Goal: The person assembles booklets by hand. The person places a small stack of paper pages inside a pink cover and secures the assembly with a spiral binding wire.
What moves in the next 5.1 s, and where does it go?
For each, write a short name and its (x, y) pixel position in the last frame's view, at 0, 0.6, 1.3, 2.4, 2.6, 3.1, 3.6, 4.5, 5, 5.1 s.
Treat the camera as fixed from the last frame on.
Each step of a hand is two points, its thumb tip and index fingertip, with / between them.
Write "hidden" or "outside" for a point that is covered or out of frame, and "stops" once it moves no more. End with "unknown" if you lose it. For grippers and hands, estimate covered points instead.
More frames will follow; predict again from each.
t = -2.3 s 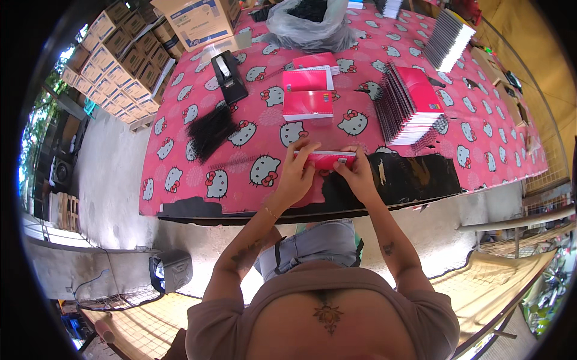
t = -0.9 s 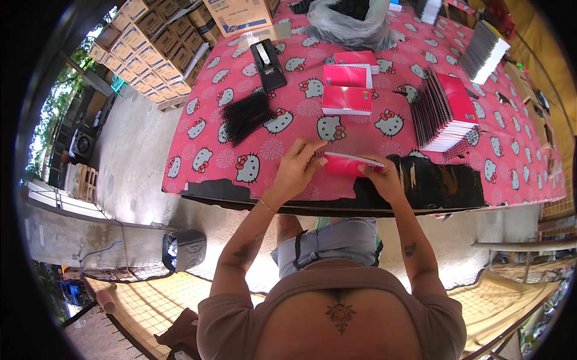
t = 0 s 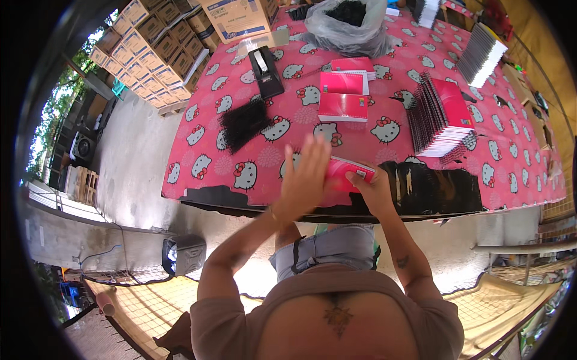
pink booklet: (347, 173) (343, 177) (337, 172) (351, 186) (352, 190) (356, 172) (356, 167) (446, 97) (452, 99) (452, 99)
pink booklet: (343, 106) (343, 106) (343, 106) (343, 106) (343, 106) (343, 106) (343, 106) (343, 106) (345, 104) (357, 112)
black spiral binding wire: (318, 161) (323, 160) (331, 161) (353, 179) (353, 182) (361, 172) (374, 162) hidden hidden hidden
left hand: (339, 182)/(325, 145) (349, 184)/(334, 142) (360, 212)/(354, 174) (350, 186)/(346, 173) (348, 189)/(345, 175) (352, 183)/(355, 161) (341, 174)/(335, 155) (340, 169)/(339, 153) (339, 118)/(343, 110) (345, 119)/(349, 111)
right hand: (348, 176)/(347, 168) (350, 179)/(346, 168) (347, 178)/(343, 166) (362, 185)/(360, 182) (360, 188)/(362, 183) (362, 175)/(360, 156) (371, 175)/(370, 167) (441, 115)/(453, 98) (430, 126)/(440, 102) (409, 144)/(426, 116)

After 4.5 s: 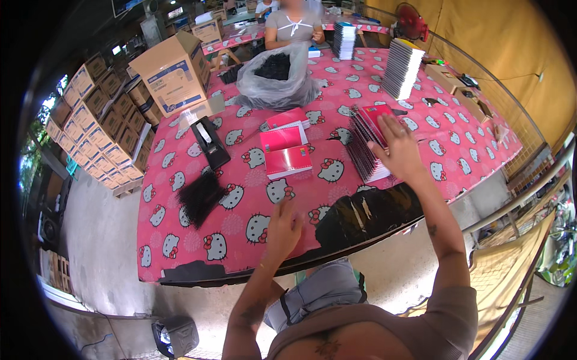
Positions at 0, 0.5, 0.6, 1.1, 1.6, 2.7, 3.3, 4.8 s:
pink booklet: (288, 160) (290, 156) (302, 161) (314, 219) (315, 217) (312, 220) (325, 274) (298, 222)
left hand: (302, 216)/(297, 203) (288, 170)/(290, 162) (294, 170)/(296, 161) (293, 224)/(280, 201) (223, 196)/(217, 186) (227, 210)/(222, 201) (223, 211)/(217, 195) (263, 224)/(261, 221)
right hand: (378, 140)/(385, 121) (371, 153)/(375, 129) (357, 175)/(365, 146) (320, 222)/(318, 215) (321, 219)/(317, 211) (318, 224)/(314, 214) (365, 266)/(369, 247) (304, 223)/(300, 214)

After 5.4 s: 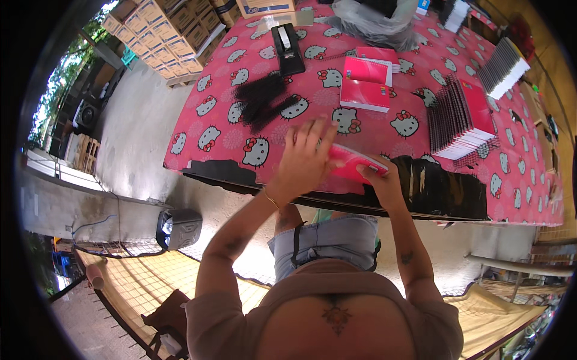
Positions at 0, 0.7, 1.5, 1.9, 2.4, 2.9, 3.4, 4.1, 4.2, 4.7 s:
pink booklet: (355, 165) (362, 166) (358, 172) (350, 161) (345, 160) (365, 163) (387, 148) (477, 104) stops
black spiral binding wire: (326, 141) (345, 148) (357, 164) (348, 150) (346, 150) (368, 158) (390, 139) hidden hidden hidden
left hand: (340, 161)/(335, 127) (351, 165)/(338, 123) (364, 188)/(359, 148) (368, 189)/(360, 147) (371, 190)/(365, 153) (365, 165)/(366, 155) (380, 144)/(383, 135) (434, 96)/(443, 88) (383, 97)/(389, 86) (371, 107)/(376, 100)
right hand: (359, 168)/(357, 158) (364, 170)/(361, 156) (356, 174)/(354, 162) (358, 165)/(357, 149) (353, 169)/(351, 157) (382, 162)/(378, 153) (413, 151)/(421, 141) (493, 154)/(511, 139) (500, 181)/(513, 165) (395, 149)/(410, 124)

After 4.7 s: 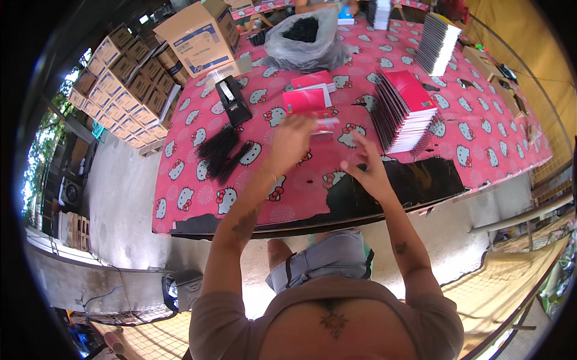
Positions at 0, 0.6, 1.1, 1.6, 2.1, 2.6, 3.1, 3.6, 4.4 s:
pink booklet: (316, 126) (328, 175) (324, 177) (324, 177) (324, 181) (327, 188) (323, 185) (324, 183) (312, 190)
black spiral binding wire: hidden hidden (282, 179) (283, 169) (295, 165) (295, 179) (291, 177) (279, 158) (286, 176)
left hand: (315, 132)/(318, 124) (243, 155)/(239, 147) (288, 176)/(288, 168) (290, 168)/(286, 167) (312, 195)/(296, 166) (304, 185)/(300, 179) (292, 185)/(290, 180) (313, 200)/(295, 171) (316, 227)/(304, 192)
right hand: (345, 162)/(352, 136) (336, 177)/(335, 168) (332, 181)/(328, 171) (332, 183)/(327, 172) (328, 184)/(324, 174) (334, 190)/(328, 179) (335, 189)/(328, 178) (331, 183)/(327, 172) (318, 191)/(311, 180)

